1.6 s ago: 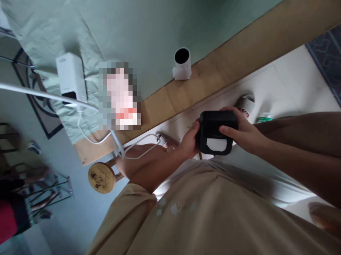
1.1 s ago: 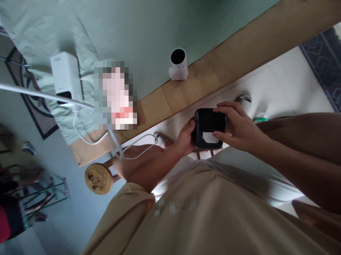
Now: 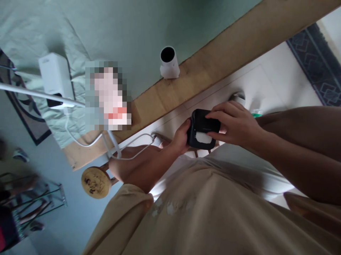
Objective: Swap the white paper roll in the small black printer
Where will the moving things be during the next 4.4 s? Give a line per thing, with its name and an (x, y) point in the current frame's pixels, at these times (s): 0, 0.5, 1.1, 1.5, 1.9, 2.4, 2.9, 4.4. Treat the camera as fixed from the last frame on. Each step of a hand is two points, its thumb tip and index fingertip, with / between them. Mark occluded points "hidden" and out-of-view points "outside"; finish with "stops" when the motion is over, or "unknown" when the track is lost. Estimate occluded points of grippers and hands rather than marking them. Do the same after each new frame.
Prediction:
white paper roll with narrow core: hidden (206, 129) (214, 121) (209, 92) (201, 36) stops
white paper roll with wide black core: (169, 62) (169, 62) (169, 62) (169, 62) (169, 62) (166, 67) (203, 120) hidden
left hand: (191, 118)/(197, 119) (196, 119)/(199, 120) (195, 118)/(197, 120) (195, 119)/(198, 122) (194, 120)/(197, 123) (192, 121)/(197, 123) (191, 119)/(194, 121) (202, 126)/(198, 118)
right hand: (208, 129)/(207, 117) (207, 125)/(209, 126) (217, 124)/(207, 113) unknown

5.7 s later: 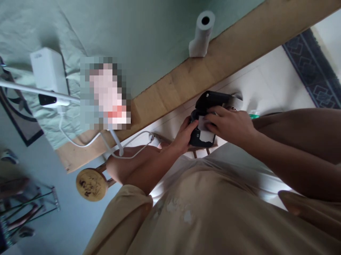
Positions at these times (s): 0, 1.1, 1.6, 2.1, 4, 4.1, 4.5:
small black printer: (202, 126) (202, 128) (202, 130) (202, 131) (209, 133) (209, 134) (201, 131)
white paper roll with narrow core: (202, 33) (202, 33) (202, 33) (232, 17) (211, 135) (211, 134) (209, 130)
white paper roll with wide black core: (206, 125) (200, 72) (162, 56) stops
left hand: (200, 119)/(198, 118) (198, 120)/(197, 121) (198, 123)/(198, 123) (197, 123)/(197, 123) (206, 139)/(205, 123) (206, 139)/(205, 123) (195, 124)/(197, 119)
right hand: (207, 122)/(207, 120) (188, 91)/(183, 65) unknown

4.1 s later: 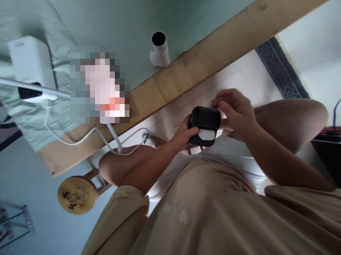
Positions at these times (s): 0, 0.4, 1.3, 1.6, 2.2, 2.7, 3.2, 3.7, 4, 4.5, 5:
small black printer: (204, 125) (196, 123) (196, 117) (197, 117) (192, 115) (195, 117) (196, 123) (194, 123) (195, 120) (196, 115) (199, 118)
white paper roll with narrow core: (205, 125) (204, 122) (200, 116) (199, 116) (209, 103) (193, 24) stops
white paper roll with wide black core: (160, 49) (160, 49) (160, 49) (160, 49) (160, 49) (160, 49) (153, 54) (199, 111) (200, 111) (196, 112) hidden
left hand: (202, 130)/(199, 116) (192, 115)/(192, 113) (192, 106)/(193, 109) (193, 107)/(192, 110) (186, 106)/(187, 109) (189, 108)/(189, 112) (191, 110)/(190, 112) (189, 111)/(190, 112) (188, 110)/(189, 111) (198, 115)/(191, 109) (201, 122)/(193, 110)
right hand: (218, 104)/(214, 97) (194, 124)/(188, 105) (204, 107)/(201, 107) (202, 111)/(200, 112) (206, 110)/(200, 102) (191, 47)/(188, 15) (154, 65)/(147, 39) (196, 117)/(186, 104) (197, 114)/(193, 106) (202, 114)/(203, 116) (205, 106)/(201, 97)

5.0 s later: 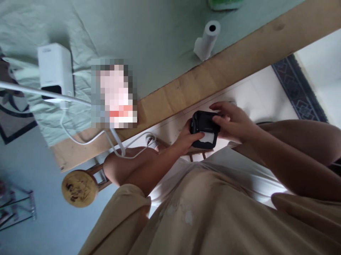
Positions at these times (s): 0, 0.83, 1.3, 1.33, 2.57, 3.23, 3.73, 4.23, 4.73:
small black printer: (205, 129) (201, 127) (202, 124) (202, 125) (200, 127) (198, 128) (198, 128) (200, 127) (203, 128)
white paper roll with narrow core: (208, 39) (208, 39) (208, 39) (208, 39) (208, 39) (208, 39) (217, 39) (214, 123) (209, 121)
white paper roll with wide black core: hidden hidden (205, 125) (205, 125) hidden (183, 72) stops
left hand: (207, 133)/(200, 119) (190, 116)/(195, 117) (196, 117)/(197, 120) (196, 117)/(197, 120) (192, 117)/(193, 119) (190, 121)/(192, 122) (192, 120)/(192, 121) (194, 119)/(194, 120) (200, 122)/(197, 120)
right hand: (213, 117)/(209, 108) (203, 129)/(200, 112) (215, 115)/(210, 114) (214, 115)/(210, 114) unknown

